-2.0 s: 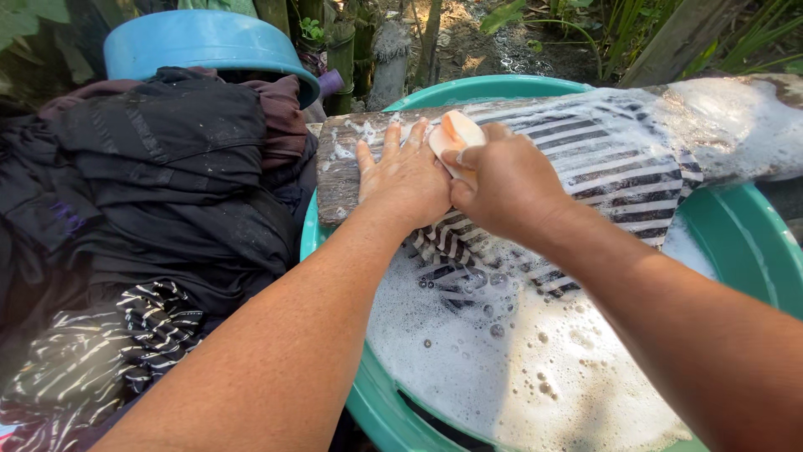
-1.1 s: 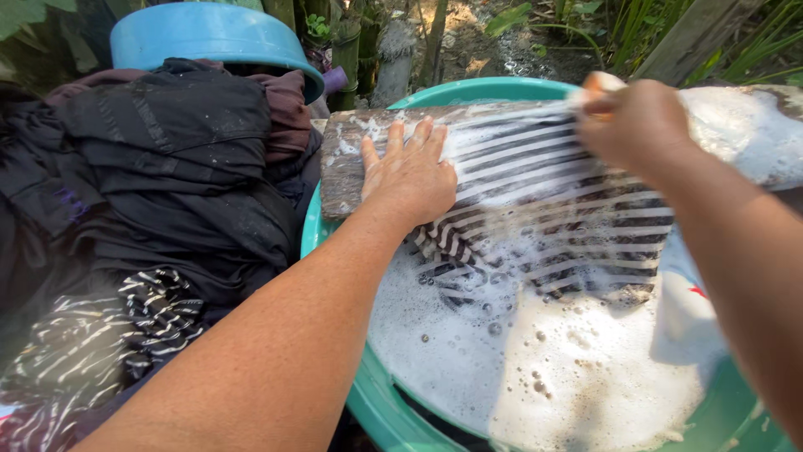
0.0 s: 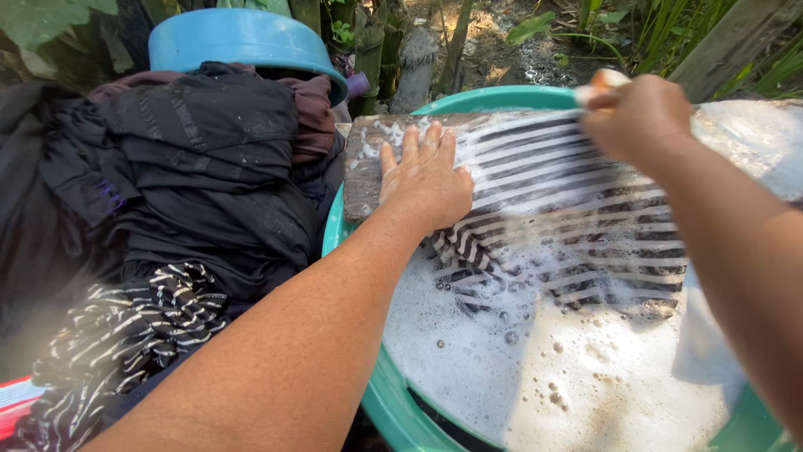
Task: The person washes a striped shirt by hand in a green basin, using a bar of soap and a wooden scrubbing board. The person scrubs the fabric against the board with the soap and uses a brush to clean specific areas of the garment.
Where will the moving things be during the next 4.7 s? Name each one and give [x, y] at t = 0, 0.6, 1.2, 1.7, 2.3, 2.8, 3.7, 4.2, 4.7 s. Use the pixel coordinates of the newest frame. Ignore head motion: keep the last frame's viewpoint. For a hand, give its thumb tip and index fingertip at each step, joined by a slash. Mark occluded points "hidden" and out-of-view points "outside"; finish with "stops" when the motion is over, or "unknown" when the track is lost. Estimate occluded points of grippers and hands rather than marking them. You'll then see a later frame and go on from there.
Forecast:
black-and-white striped shirt: [565, 207] [564, 209] [595, 196] [596, 193] [593, 192] [566, 211] [574, 211] [596, 194] [610, 195]
orange-and-white scrub brush: [604, 94] [555, 95] [489, 133] [512, 121] [480, 131] [613, 96] [548, 114] [497, 133] [511, 129]
right hand: [577, 124]/[584, 115] [549, 135]/[555, 125] [509, 153]/[517, 142] [530, 146]/[542, 135] [509, 155]/[525, 141] [583, 125]/[598, 117] [544, 141]/[558, 130] [500, 171]/[512, 155] [514, 165]/[512, 148]

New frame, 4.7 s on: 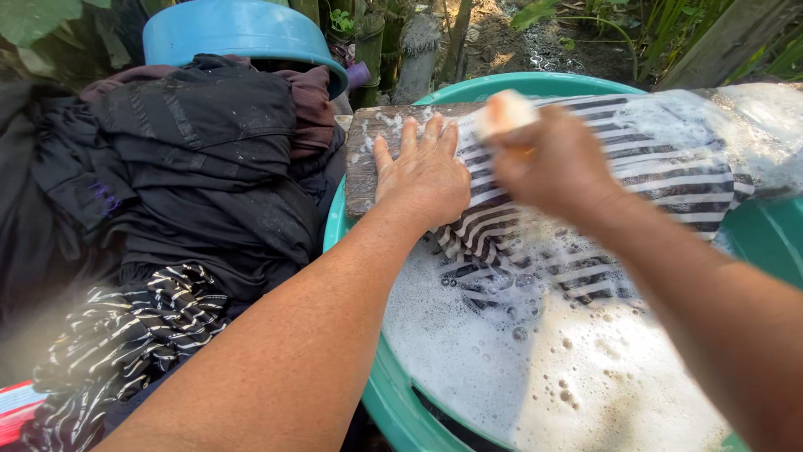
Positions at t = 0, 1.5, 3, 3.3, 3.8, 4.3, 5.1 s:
black-and-white striped shirt: [609, 188] [577, 201] [568, 207] [566, 208] [580, 219] [613, 197] [578, 202]
orange-and-white scrub brush: [508, 122] [619, 87] [655, 53] [586, 109] [532, 127] [500, 136] [685, 100]
left hand: [452, 167]/[449, 123] [456, 171]/[456, 123] [458, 164]/[472, 162] [454, 164]/[465, 168] stops
right hand: [511, 158]/[510, 141] [596, 119]/[608, 115] [614, 89]/[626, 73] [579, 140]/[608, 123] [537, 169]/[543, 160] [513, 180]/[523, 165] [649, 131]/[657, 115]

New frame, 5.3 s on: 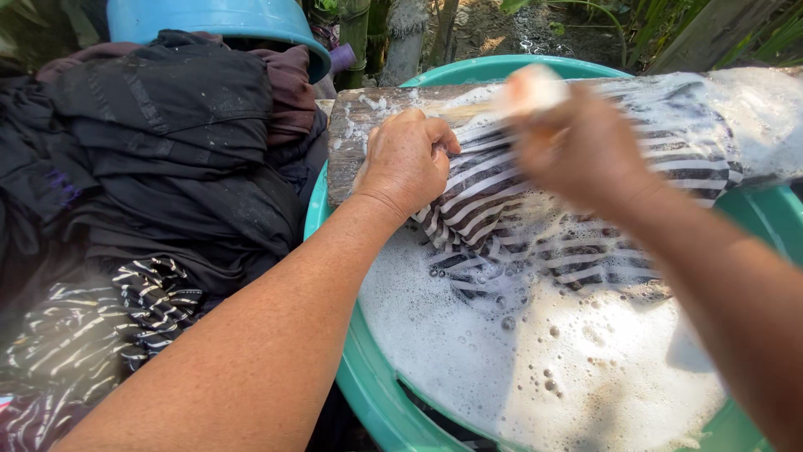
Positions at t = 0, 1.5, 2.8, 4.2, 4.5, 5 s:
black-and-white striped shirt: [565, 211] [536, 186] [545, 189] [548, 220] [536, 189] [532, 189]
orange-and-white scrub brush: [533, 98] [619, 81] [626, 84] [482, 107] [603, 91] [597, 92]
left hand: [442, 151]/[451, 154] [387, 128]/[383, 104] [388, 125]/[386, 106] [394, 130]/[389, 109] [390, 132]/[385, 110] [404, 122]/[396, 123]
right hand: [550, 139]/[563, 122] [593, 114]/[614, 103] [594, 115]/[606, 105] [486, 159]/[488, 145] [579, 130]/[587, 115] [572, 125]/[593, 112]

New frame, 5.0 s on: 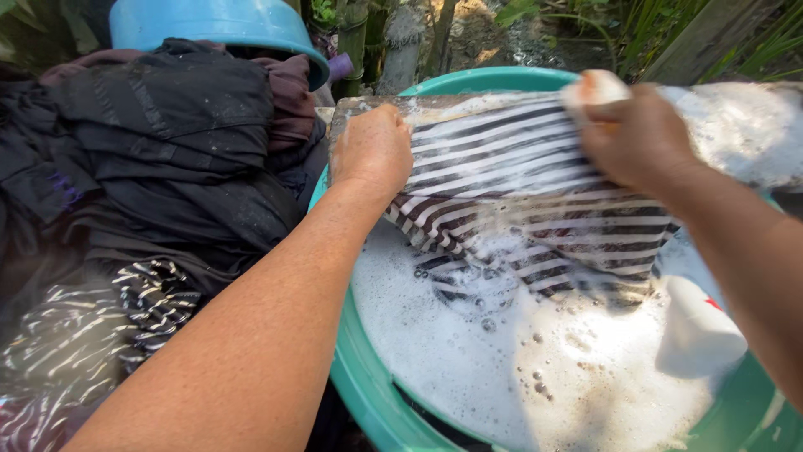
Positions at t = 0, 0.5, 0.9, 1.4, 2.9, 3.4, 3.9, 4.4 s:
black-and-white striped shirt: [533, 195] [535, 196] [551, 186] [571, 196] [526, 143] [529, 192] [546, 201] [541, 197]
orange-and-white scrub brush: [596, 100] [626, 109] [576, 285] [560, 305] [558, 348] [558, 348] [544, 385] [550, 352]
left hand: [408, 129]/[399, 130] [407, 125]/[400, 123] [540, 87]/[537, 81] [603, 102]/[606, 75] unknown
right hand: [572, 132]/[592, 120] [583, 138]/[605, 124] [584, 273]/[566, 269] [570, 296]/[555, 281] [716, 142]/[699, 131] [650, 86]/[663, 82] [527, 377]/[513, 341] [597, 352]/[570, 319]

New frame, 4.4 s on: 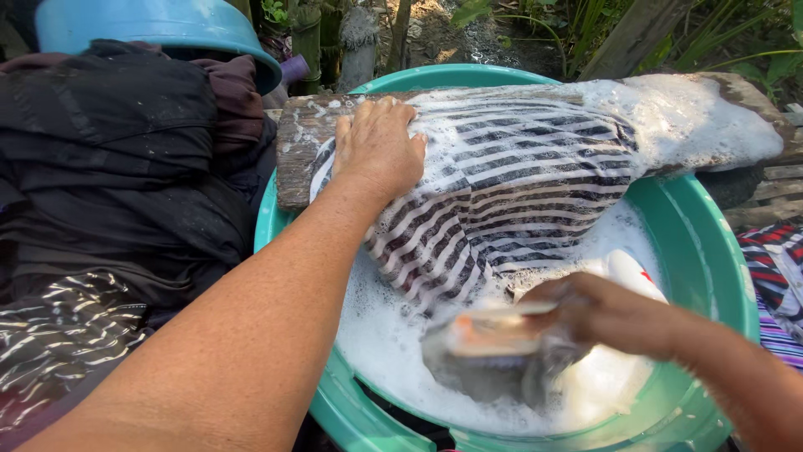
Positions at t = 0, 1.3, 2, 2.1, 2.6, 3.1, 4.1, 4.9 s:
black-and-white striped shirt: [489, 188] [486, 194] [491, 209] [492, 199] [495, 199] [484, 211] [485, 206] [484, 199]
orange-and-white scrub brush: [499, 331] [543, 86] [433, 108] [489, 95] [450, 95] [428, 105] [472, 111] [523, 89]
left hand: [420, 140]/[411, 113] [401, 156]/[405, 120] [401, 154]/[406, 119] [400, 156]/[404, 120] [399, 158]/[402, 120] [417, 168]/[398, 121] [405, 153]/[397, 117] [407, 157]/[403, 118]
right hand: [547, 330]/[524, 301] [520, 125]/[530, 114] [438, 142]/[444, 120] [488, 135]/[505, 123] [457, 127]/[454, 116] [443, 134]/[449, 117] [479, 141]/[509, 125] [502, 117]/[508, 110]

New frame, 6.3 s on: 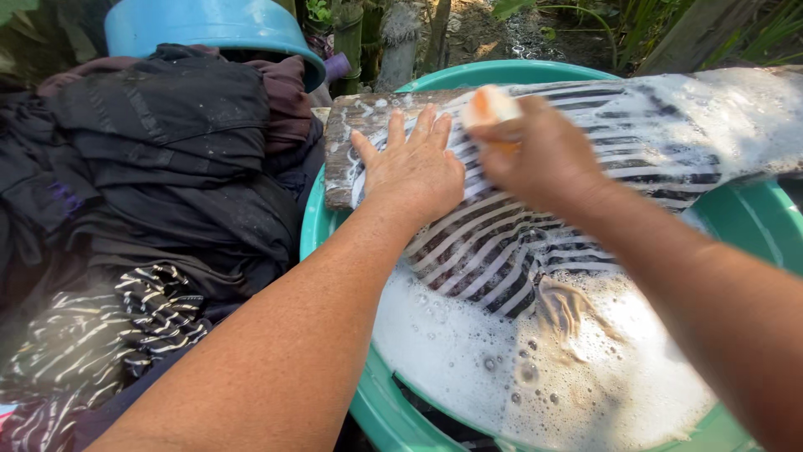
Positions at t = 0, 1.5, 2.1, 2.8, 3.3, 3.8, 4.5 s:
black-and-white striped shirt: [533, 220] [511, 177] [534, 163] [517, 187] [528, 180] [562, 156] [545, 234]
orange-and-white scrub brush: [493, 119] [569, 334] [569, 334] [569, 334] [540, 329] [579, 375] [579, 375]
left hand: [446, 157]/[444, 119] [527, 75]/[539, 66] [569, 102]/[559, 106] [458, 90]/[447, 70] [460, 114]/[419, 105] outside [533, 271]/[553, 242]
right hand: [504, 148]/[535, 106] [592, 137]/[567, 124] [632, 78]/[621, 70] [669, 79]/[670, 66] [548, 346]/[540, 331] [568, 270]/[571, 266] [614, 266]/[605, 260]

